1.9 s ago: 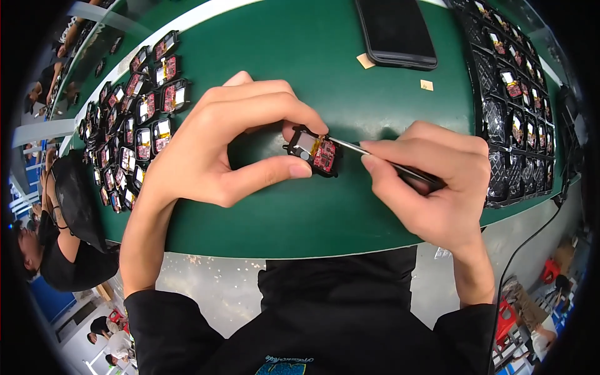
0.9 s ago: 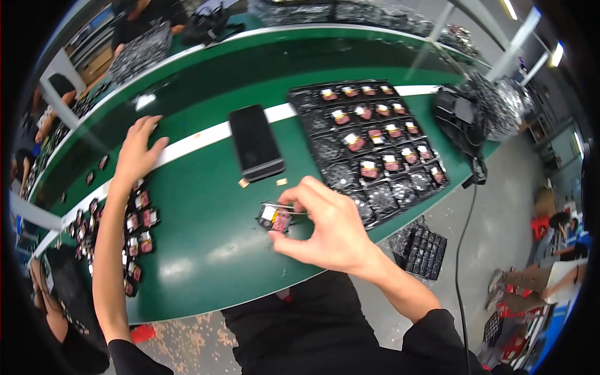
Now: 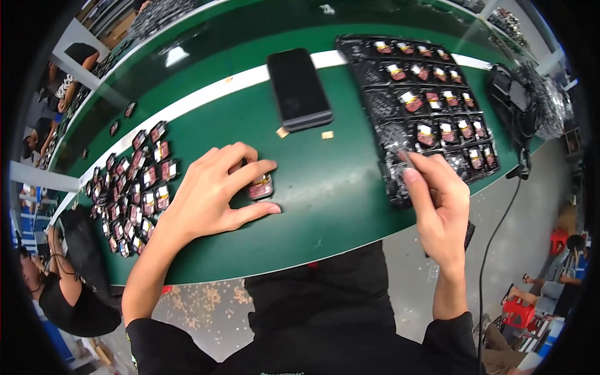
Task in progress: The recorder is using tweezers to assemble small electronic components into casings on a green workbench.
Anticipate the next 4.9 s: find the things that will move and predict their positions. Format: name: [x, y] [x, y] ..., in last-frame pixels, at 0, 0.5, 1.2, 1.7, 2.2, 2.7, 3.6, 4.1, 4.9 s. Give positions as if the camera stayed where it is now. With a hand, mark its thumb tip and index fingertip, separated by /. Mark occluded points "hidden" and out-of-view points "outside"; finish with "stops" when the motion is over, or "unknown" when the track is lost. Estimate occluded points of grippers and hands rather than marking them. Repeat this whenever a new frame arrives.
metal tweezers: [410, 164] [310, 196] [305, 202] [290, 197] [304, 205] [305, 206] [290, 194] [336, 193] hidden
black casing with red circuit board: [260, 185] [267, 204] [266, 204] [264, 205] [263, 209] [263, 211] [261, 203] [313, 194] [412, 176]
left hand: [268, 206]/[267, 168] [258, 228]/[262, 186] [262, 235]/[258, 184] [259, 237]/[257, 184] [257, 242]/[256, 189] [258, 237]/[256, 194] [256, 228]/[265, 181] [204, 119]/[202, 97] unknown
right hand: [407, 173]/[406, 155] [303, 197]/[297, 187] [305, 203]/[293, 188] [301, 203]/[287, 189] [303, 207]/[293, 195] [300, 206]/[289, 195] [281, 207]/[280, 186] [317, 211]/[323, 178] [436, 163]/[449, 153]

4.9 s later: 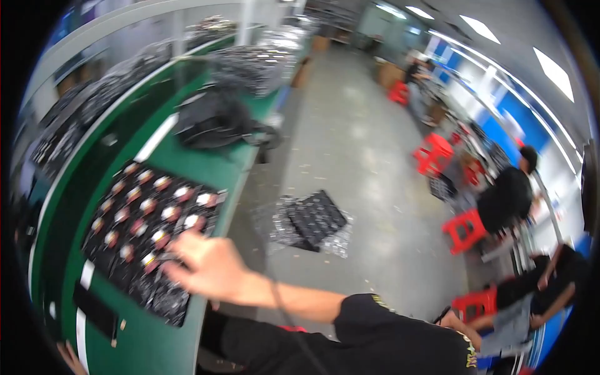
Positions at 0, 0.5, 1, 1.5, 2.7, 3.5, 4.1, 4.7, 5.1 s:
metal tweezers: hidden hidden outside [170, 350] [144, 350] [155, 355] [150, 360] [159, 358] [158, 358]
black casing with red circuit board: [169, 293] [189, 247] stops
right hand: [174, 264]/[176, 244] outside/[155, 367] [171, 373]/[171, 369] [169, 353]/[162, 348] [147, 350]/[141, 348] [158, 355]/[146, 356] [158, 355]/[143, 357] [161, 359]/[150, 360] [160, 359]/[150, 360]

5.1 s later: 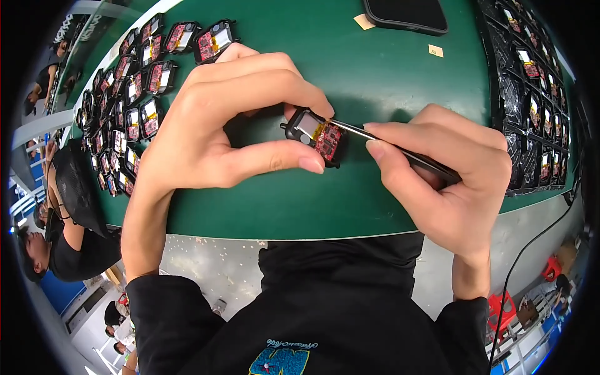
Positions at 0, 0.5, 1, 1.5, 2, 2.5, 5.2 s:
metal tweezers: [394, 149] [390, 151] [392, 155] [399, 144] [432, 118] [376, 133] [401, 125]
black casing with red circuit board: [316, 136] [313, 136] [316, 139] [312, 131] [337, 118] [417, 50] hidden
left hand: [303, 184]/[315, 108] [303, 183]/[312, 110] [304, 181]/[313, 112] [319, 171]/[327, 107] [345, 165]/[343, 110] [418, 99]/[428, 19] unknown
right hand: [385, 146]/[374, 128] [381, 147]/[371, 131] [386, 153]/[373, 134] [395, 140]/[390, 119] [419, 119]/[417, 105] [368, 134]/[367, 114] [388, 127]/[392, 109]

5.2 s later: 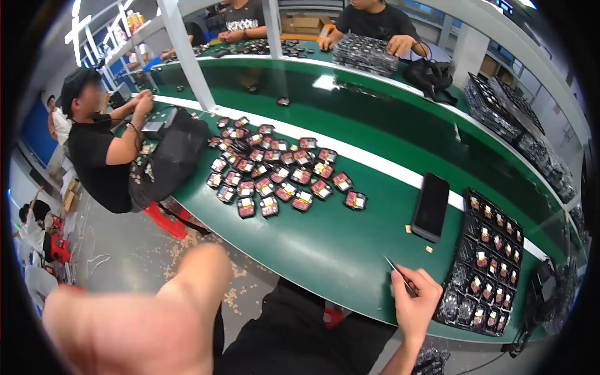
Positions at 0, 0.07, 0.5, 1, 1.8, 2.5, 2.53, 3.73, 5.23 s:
black casing with red circuit board: [355, 200] [355, 200] [355, 200] [361, 210] [367, 250] [369, 262] stops

